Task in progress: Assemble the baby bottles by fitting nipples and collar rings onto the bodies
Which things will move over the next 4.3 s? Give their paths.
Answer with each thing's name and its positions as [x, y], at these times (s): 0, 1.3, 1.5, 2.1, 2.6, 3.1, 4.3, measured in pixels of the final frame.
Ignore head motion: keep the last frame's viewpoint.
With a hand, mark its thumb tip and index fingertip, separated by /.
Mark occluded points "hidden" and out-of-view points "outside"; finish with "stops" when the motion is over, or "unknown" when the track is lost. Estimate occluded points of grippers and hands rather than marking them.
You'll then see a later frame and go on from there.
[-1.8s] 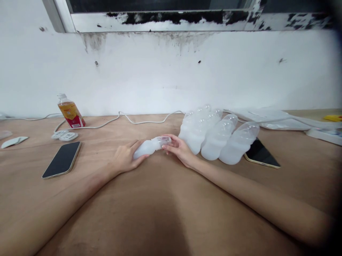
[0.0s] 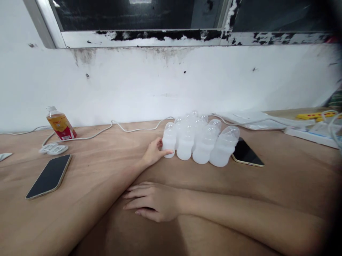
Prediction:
frosted baby bottle body: [169, 144] [170, 144] [170, 144] [170, 144] [168, 147] [132, 152] [122, 151]
clear dome bottle cap: [170, 128] [173, 128] [173, 128] [173, 128] [170, 127] [147, 156] [153, 147]
translucent collar ring: [169, 134] [172, 135] [172, 135] [172, 135] [156, 146] [141, 155] [128, 151]
left hand: [173, 152]/[169, 141] [138, 178]/[143, 163] unknown
right hand: [138, 213]/[123, 211] [157, 182]/[146, 170] unknown

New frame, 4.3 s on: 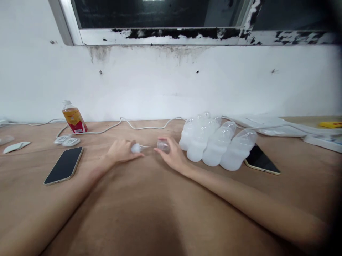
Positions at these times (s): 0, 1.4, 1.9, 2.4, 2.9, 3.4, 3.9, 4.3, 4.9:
frosted baby bottle body: [131, 148] [148, 153] [136, 156] [145, 154] [129, 135] [122, 133] stops
clear dome bottle cap: [163, 146] [177, 138] stops
translucent collar ring: [137, 148] [154, 153] [151, 152] [153, 153] [153, 151] [156, 155] [155, 154] [154, 153] [146, 141]
clear silicone nipple: [143, 147] hidden hidden hidden [156, 153] hidden hidden hidden [153, 141]
left hand: [144, 155]/[134, 148] [157, 162]/[153, 148] [154, 166]/[152, 147] [155, 167]/[153, 147] [137, 139]/[132, 128] [129, 135]/[118, 127] [170, 173]/[170, 146] [158, 157]/[160, 138] [145, 144]/[147, 138]
right hand: [157, 149]/[157, 140] [153, 147]/[157, 157] [153, 156]/[148, 152] [156, 147]/[154, 152] [156, 157]/[151, 148] [150, 159]/[156, 155] [154, 154]/[155, 155] [157, 147]/[154, 147] [153, 142]/[155, 137]

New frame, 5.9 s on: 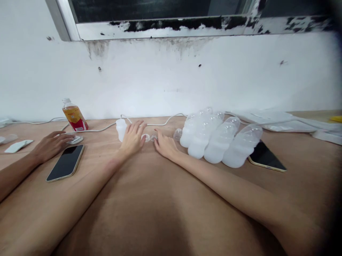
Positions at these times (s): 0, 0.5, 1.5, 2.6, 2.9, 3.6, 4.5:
frosted baby bottle body: [186, 136] [179, 139] [165, 145] [154, 157] [148, 169] [141, 141] [141, 139]
clear dome bottle cap: hidden hidden [171, 134] [166, 151] [169, 159] [164, 153] [167, 134]
translucent collar ring: hidden hidden hidden [161, 152] [162, 159] [147, 126] [147, 123]
left hand: [145, 135]/[147, 124] [127, 127]/[115, 114] [172, 149]/[173, 128] [172, 163]/[162, 150] [170, 168]/[171, 163] [148, 126]/[152, 133] [149, 125]/[152, 132]
right hand: [156, 139]/[156, 130] [167, 144]/[161, 135] [165, 134]/[164, 132] [164, 149]/[166, 148] [167, 155]/[162, 153] [159, 158]/[161, 152] [165, 133]/[167, 127]

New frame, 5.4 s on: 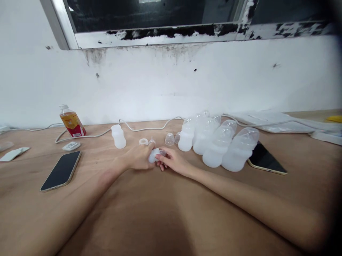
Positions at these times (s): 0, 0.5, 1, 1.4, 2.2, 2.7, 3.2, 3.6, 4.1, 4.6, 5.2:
frosted baby bottle body: [149, 158] [132, 167] [132, 167] [133, 148] [131, 135] [131, 136] [128, 134] stops
translucent collar ring: [157, 154] [150, 163] [152, 159] [158, 154] [156, 156] [157, 156] [157, 158] [157, 160] [155, 154] [151, 142] [149, 138]
clear silicone nipple: [161, 153] [156, 163] [158, 157] [162, 154] [161, 156] [161, 156] [160, 154] [159, 152] [157, 150] [157, 142] [154, 140]
left hand: [154, 162]/[154, 152] [148, 174]/[154, 165] [150, 173]/[158, 163] [149, 146]/[147, 142] [135, 137]/[136, 127] [132, 138]/[135, 129] [162, 157]/[162, 142] [163, 163]/[165, 145] [156, 157]/[161, 142] [152, 146]/[153, 137] [150, 140]/[150, 132]
right hand: [156, 155]/[153, 156] [159, 182]/[153, 178] [155, 165]/[151, 154] [158, 160]/[157, 149] [156, 161]/[156, 152] [156, 161]/[156, 152] [156, 157]/[161, 157] [158, 153]/[159, 157] [159, 150]/[157, 147] [159, 141]/[158, 138] [153, 141]/[153, 140]

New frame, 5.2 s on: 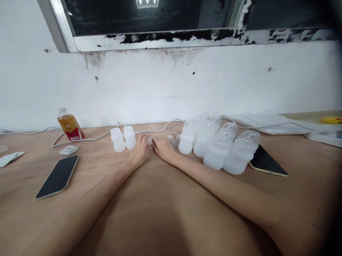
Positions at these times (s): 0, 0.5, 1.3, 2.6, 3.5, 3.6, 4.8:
clear silicone nipple: [153, 143] [156, 143] [154, 146] [153, 146] hidden hidden [162, 145]
frosted baby bottle body: [186, 142] [186, 142] [186, 142] [186, 142] [186, 142] [186, 142] [143, 166]
clear dome bottle cap: [189, 125] [189, 125] [189, 125] [189, 125] [189, 125] [189, 125] [163, 159]
left hand: [150, 143]/[150, 135] [153, 144]/[154, 138] [151, 147]/[151, 142] [150, 148]/[150, 141] [128, 133]/[125, 127] [128, 134]/[124, 127] [163, 167]/[161, 155]
right hand: [153, 144]/[153, 143] [159, 145]/[157, 141] [156, 144]/[155, 142] [156, 147]/[150, 142] [155, 147]/[149, 142] [155, 147]/[149, 142] [159, 153]/[159, 155]

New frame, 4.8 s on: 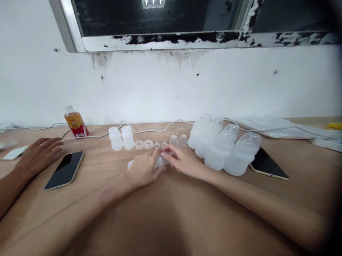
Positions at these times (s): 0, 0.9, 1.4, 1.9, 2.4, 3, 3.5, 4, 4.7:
frosted baby bottle body: [145, 164] [126, 157] [126, 157] [141, 165] [148, 166] [148, 164] [139, 157] [116, 153] [113, 150]
clear dome bottle cap: [165, 158] [182, 151] [185, 149] stops
collar ring with nipple: [160, 161] [144, 157] [145, 157] [163, 169] [161, 168] [162, 163] [159, 171] [166, 173] [167, 177]
left hand: [165, 166]/[163, 154] [149, 161]/[145, 147] [150, 161]/[145, 149] [167, 178]/[166, 162] [159, 179]/[153, 164] [159, 176]/[153, 162] [148, 157]/[146, 149] [124, 155]/[118, 151] [124, 155]/[117, 150]
right hand: [162, 152]/[161, 154] [179, 155]/[185, 141] [178, 157]/[182, 154] [159, 171]/[160, 165] [166, 173]/[158, 167] [164, 166]/[161, 153] [165, 178]/[158, 170] [161, 176]/[164, 172] [164, 168]/[166, 170]

